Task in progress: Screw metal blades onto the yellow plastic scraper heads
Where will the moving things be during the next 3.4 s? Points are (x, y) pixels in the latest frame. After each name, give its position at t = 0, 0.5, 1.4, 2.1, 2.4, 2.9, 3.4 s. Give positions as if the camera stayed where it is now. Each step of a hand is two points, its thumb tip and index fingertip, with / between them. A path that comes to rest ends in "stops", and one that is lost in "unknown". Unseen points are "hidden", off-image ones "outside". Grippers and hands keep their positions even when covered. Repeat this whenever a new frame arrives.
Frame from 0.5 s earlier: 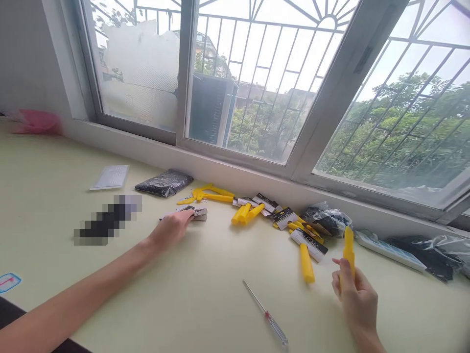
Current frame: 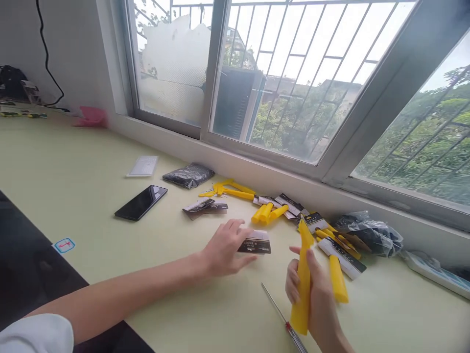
yellow plastic scraper: (303, 275) (313, 271) (241, 269) (231, 287) (222, 289) (270, 261) (299, 245)
black and white packaging card: (254, 242) (250, 249) (285, 263) (269, 269) (273, 280) (300, 260) (305, 228)
left hand: (255, 260)/(253, 237) (250, 271)/(245, 250) (279, 283)/(281, 276) (273, 273)/(259, 280) (272, 275)/(249, 295) (265, 272)/(250, 275) (249, 246)/(247, 249)
right hand: (307, 253)/(291, 251) (309, 263)/(312, 261) (282, 266)/(275, 266) (289, 259)/(280, 247) (278, 266)/(278, 249) (298, 253)/(300, 251) (308, 228)/(311, 221)

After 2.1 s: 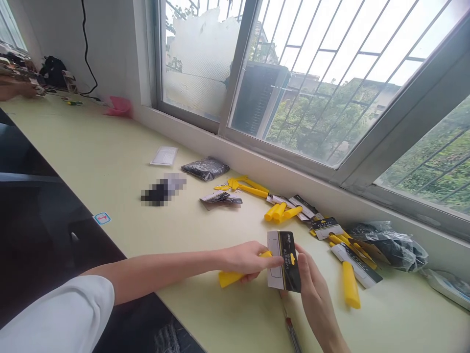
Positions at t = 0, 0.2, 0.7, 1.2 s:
yellow plastic scraper: (246, 272) (239, 272) (283, 255) (315, 244)
black and white packaging card: (283, 261) (287, 271) (312, 258) (322, 227)
left hand: (290, 263)/(272, 270) (288, 266)/(262, 281) (280, 263)/(263, 265) (264, 237)/(261, 240)
right hand: (306, 253)/(294, 243) (295, 258)/(292, 244) (311, 251)/(312, 250) (325, 228)/(329, 222)

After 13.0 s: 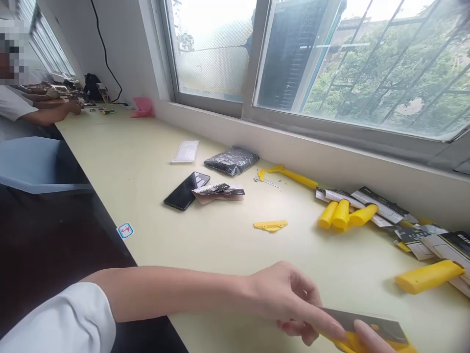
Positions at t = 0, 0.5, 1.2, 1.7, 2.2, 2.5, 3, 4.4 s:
yellow plastic scraper body: (367, 344) outside outside outside outside outside outside outside
metal scraper blade: (363, 325) (369, 320) (374, 315) (364, 314) (355, 312) (354, 311) (321, 309) (365, 312)
yellow plastic clamp plate: (270, 226) (276, 224) (285, 219) (310, 251) (304, 272) (357, 281) (365, 316) (365, 331)
left hand: (359, 350)/(318, 331) (282, 235)/(272, 223) (281, 216)/(285, 215) (311, 220)/(304, 230) (316, 250)/(308, 257) (336, 276)/(330, 268) (338, 294)/(333, 297) (358, 333)/(340, 322)

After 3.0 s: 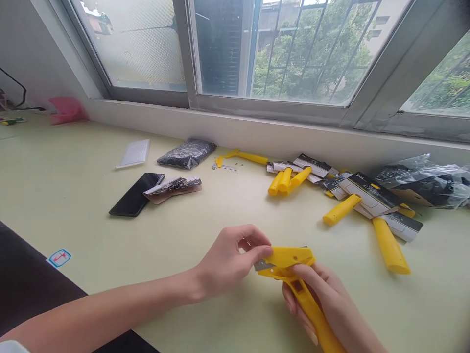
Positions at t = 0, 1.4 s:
metal scraper blade: (266, 264) (291, 253)
yellow plastic clamp plate: (288, 256) (284, 267)
left hand: (274, 247)/(273, 251) (282, 271)/(279, 268)
right hand: (289, 259)/(286, 287) (286, 255)/(294, 310)

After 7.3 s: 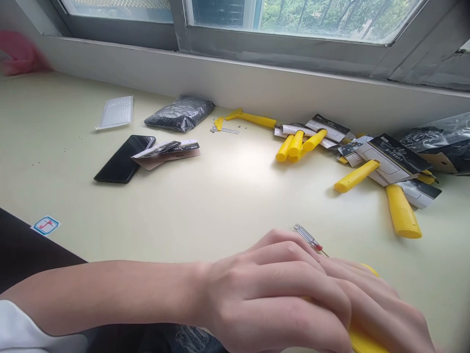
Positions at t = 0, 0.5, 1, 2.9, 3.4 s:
yellow plastic scraper body: (363, 335) (369, 340) (365, 326) (235, 193) hidden
metal scraper blade: hidden hidden (360, 345) (233, 170) hidden
left hand: (333, 336)/(342, 352) (338, 340)/outside (326, 333)/(343, 325) (222, 179)/(239, 198) (223, 207)/(219, 207)

